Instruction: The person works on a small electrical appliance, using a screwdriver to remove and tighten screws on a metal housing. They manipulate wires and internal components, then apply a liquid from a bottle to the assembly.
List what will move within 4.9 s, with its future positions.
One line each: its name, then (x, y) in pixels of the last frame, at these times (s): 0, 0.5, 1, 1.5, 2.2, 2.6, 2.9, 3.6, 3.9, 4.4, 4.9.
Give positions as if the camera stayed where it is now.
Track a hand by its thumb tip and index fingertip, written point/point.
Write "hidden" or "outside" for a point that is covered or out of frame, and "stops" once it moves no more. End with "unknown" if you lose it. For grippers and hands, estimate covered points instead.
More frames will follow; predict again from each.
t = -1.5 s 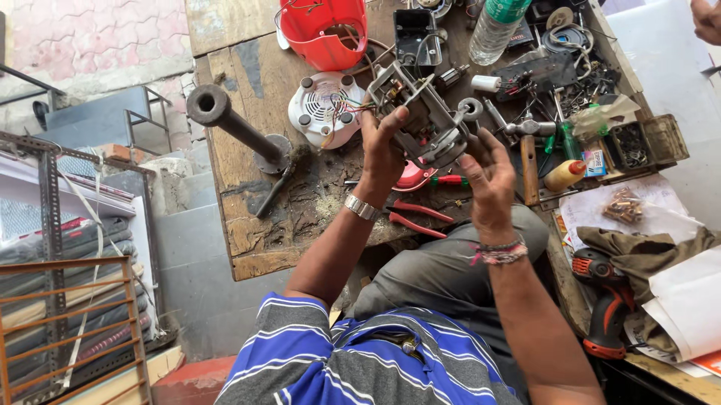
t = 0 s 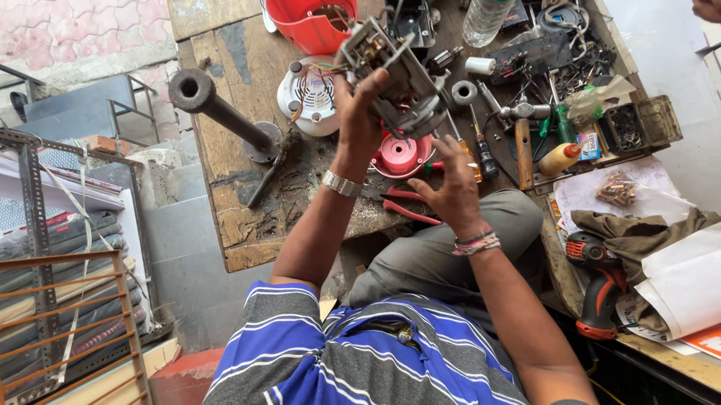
metal electric motor assembly with wires: (391, 79) (368, 71) (373, 72) (358, 76) (393, 79) (397, 92) (411, 106) (401, 99) (404, 93) stops
pink round plastic cover: (402, 152) (427, 120) (408, 131) (447, 104) (419, 131) (424, 141) stops
yellowish squeeze bottle with red cap: (559, 159) (559, 159) (559, 159) (559, 159) (559, 159) (559, 159) (559, 159) (570, 152) (549, 127) (507, 131) (475, 127)
left hand: (377, 78)/(355, 41) (357, 70)/(321, 35) (373, 79)/(312, 38) (356, 82)/(302, 46) (411, 94)/(350, 39) (392, 87)/(359, 56) (400, 97)/(375, 70) (391, 93)/(358, 66) (398, 95)/(364, 64) stops
right hand: (405, 176)/(433, 126) (431, 145)/(430, 125) (408, 150)/(411, 131) (437, 139)/(451, 123) (439, 129)/(456, 108) (469, 119)/(478, 105) (489, 127)/(503, 109) (540, 148)/(578, 126) (534, 138)/(584, 114) (493, 146)/(547, 108) (461, 143)/(502, 103)

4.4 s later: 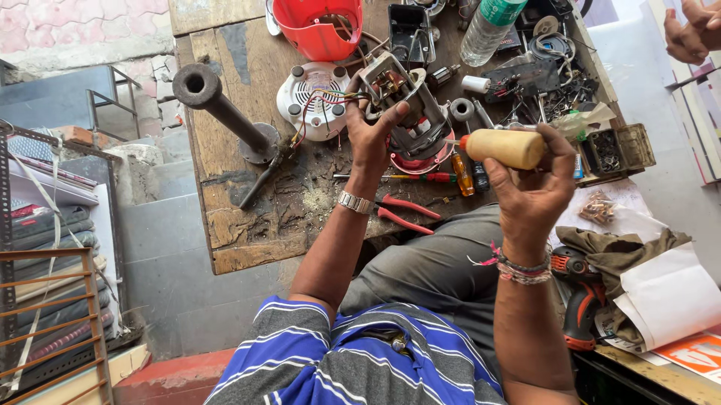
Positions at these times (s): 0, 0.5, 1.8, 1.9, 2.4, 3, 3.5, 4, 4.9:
metal electric motor assembly with wires: (404, 107) (404, 104) (402, 105) (405, 110) (433, 143) (433, 144) (433, 145) (435, 146) (406, 101)
yellowish squeeze bottle with red cap: (502, 147) (473, 142) (500, 138) (537, 133) (489, 113) (476, 115) (468, 114) (484, 115) (493, 145)
left hand: (400, 109)/(362, 73) (403, 105)/(366, 73) (403, 104)/(368, 72) (406, 106)/(373, 73) (440, 146)/(409, 107) (442, 145)/(412, 107) (446, 147)/(411, 107) (439, 146)/(412, 110) (406, 108)/(370, 64)
right hand: (488, 161)/(541, 128) (458, 156)/(498, 120) (488, 148)/(539, 115) (518, 143)/(585, 112) (475, 129)/(524, 90) (462, 130)/(500, 91) (456, 132)/(483, 90) (472, 132)/(507, 94) (481, 163)/(525, 120)

